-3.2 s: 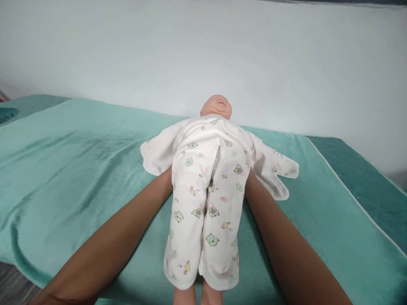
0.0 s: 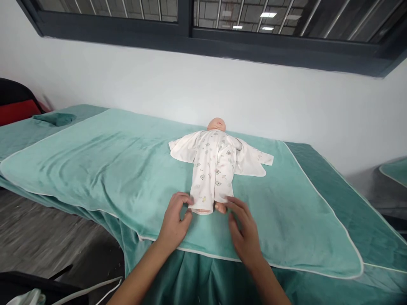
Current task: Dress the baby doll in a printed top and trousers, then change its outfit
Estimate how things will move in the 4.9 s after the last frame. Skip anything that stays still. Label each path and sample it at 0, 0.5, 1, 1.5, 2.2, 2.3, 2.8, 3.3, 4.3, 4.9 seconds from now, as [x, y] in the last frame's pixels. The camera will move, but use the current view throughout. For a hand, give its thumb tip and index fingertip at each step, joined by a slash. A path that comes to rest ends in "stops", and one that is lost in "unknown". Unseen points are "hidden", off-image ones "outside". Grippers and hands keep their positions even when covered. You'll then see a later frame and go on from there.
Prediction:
white printed baby top: [235, 148] [235, 148] [235, 148] [235, 148] [235, 148] [235, 148] [235, 148] [220, 142] [214, 144] [211, 147]
left hand: [189, 207]/[193, 205] [217, 199]/[221, 199] [204, 198]/[207, 202] [204, 166]/[207, 162] [208, 162]/[209, 158] [207, 161]/[208, 159] [198, 172]/[200, 177] [183, 166]/[188, 166] [182, 165]/[187, 165] [181, 157]/[174, 155]
right hand: [230, 213]/[223, 203] [229, 203]/[228, 206] [239, 213]/[238, 218] unknown

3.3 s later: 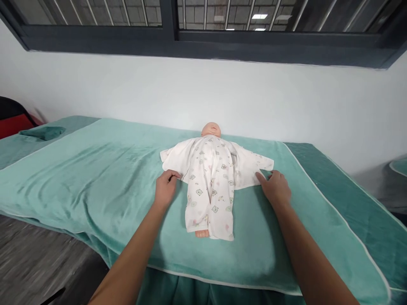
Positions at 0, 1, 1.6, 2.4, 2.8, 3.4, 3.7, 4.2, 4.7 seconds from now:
white printed baby top: [213, 149] [207, 153] [204, 156] [208, 154] [210, 163] [212, 166] stops
left hand: [174, 177]/[180, 177] [172, 177]/[179, 176] [173, 167]/[165, 165] [214, 172]/[217, 174] [207, 134]/[209, 135] [212, 131]/[212, 133] [214, 133]/[214, 134] stops
right hand: [259, 173]/[269, 173] [233, 183]/[231, 184] [219, 137]/[220, 136] [216, 139]/[213, 134] [219, 139]/[224, 143] [216, 131]/[215, 135] [218, 131]/[216, 133] [219, 134]/[216, 137] [215, 136]/[215, 137]

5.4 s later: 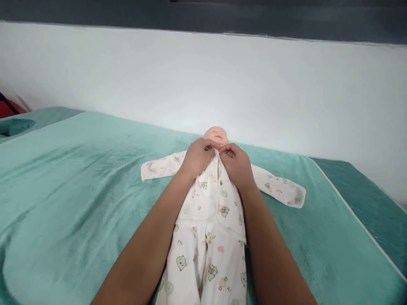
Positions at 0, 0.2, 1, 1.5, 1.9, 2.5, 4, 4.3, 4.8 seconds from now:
left hand: [211, 151]/[219, 148] [210, 150]/[218, 149] [211, 159]/[216, 160] [213, 161]/[216, 159] [213, 162]/[217, 160] [215, 163]/[218, 161] [211, 167]/[214, 167] [211, 166]/[214, 160] [214, 169]/[210, 176]
right hand: [221, 153]/[220, 152] [223, 156]/[217, 153] [216, 167]/[221, 171] [221, 160]/[220, 162] [222, 161]/[220, 160] [222, 161]/[220, 160] [221, 162]/[217, 162] [224, 161]/[221, 162] [213, 185]/[229, 196]

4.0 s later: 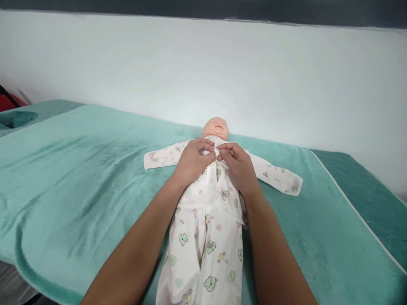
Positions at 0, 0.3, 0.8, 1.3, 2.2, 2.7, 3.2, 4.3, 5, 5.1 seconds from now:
left hand: [212, 154]/[215, 155] [212, 153]/[215, 148] [215, 155]/[210, 162] [219, 167]/[216, 171] [221, 169]/[217, 167] [214, 171]/[216, 167] [213, 170]/[214, 167] [217, 150]/[224, 143] [215, 148]/[222, 138] [215, 148]/[222, 138]
right hand: [222, 150]/[218, 149] [224, 148]/[222, 150] [214, 170]/[229, 180] [225, 165]/[226, 172] [214, 176]/[218, 171] [209, 178]/[217, 171] [218, 169]/[222, 168] [222, 156]/[219, 144] [220, 147]/[215, 139] [220, 148]/[215, 139]

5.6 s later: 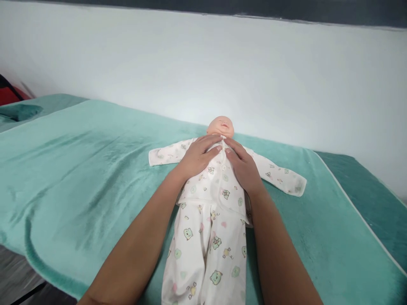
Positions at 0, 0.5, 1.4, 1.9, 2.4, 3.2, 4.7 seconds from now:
left hand: [220, 147]/[227, 138] [208, 140]/[213, 137] [161, 161]/[153, 149] [151, 158]/[153, 149] [147, 154]/[150, 146] [151, 153]/[150, 141] outside
right hand: [227, 149]/[222, 138] [226, 151]/[221, 140] [254, 161]/[253, 152] [291, 182]/[299, 179] [296, 177]/[297, 165] [295, 182]/[296, 174] outside

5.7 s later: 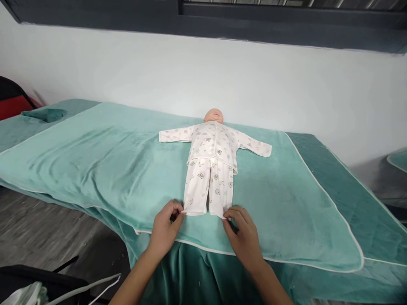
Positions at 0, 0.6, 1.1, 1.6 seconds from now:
white printed baby top: [214, 144] [214, 144] [214, 144] [216, 136]
white printed baby trousers: [209, 187] [209, 188] [209, 188] [212, 177]
left hand: [183, 212]/[183, 214] [177, 206]/[178, 203] [194, 151]/[195, 150] [204, 140]/[205, 139]
right hand: [227, 217]/[225, 218] [236, 207]/[238, 199] [230, 150]/[228, 151] [233, 144]/[224, 144]

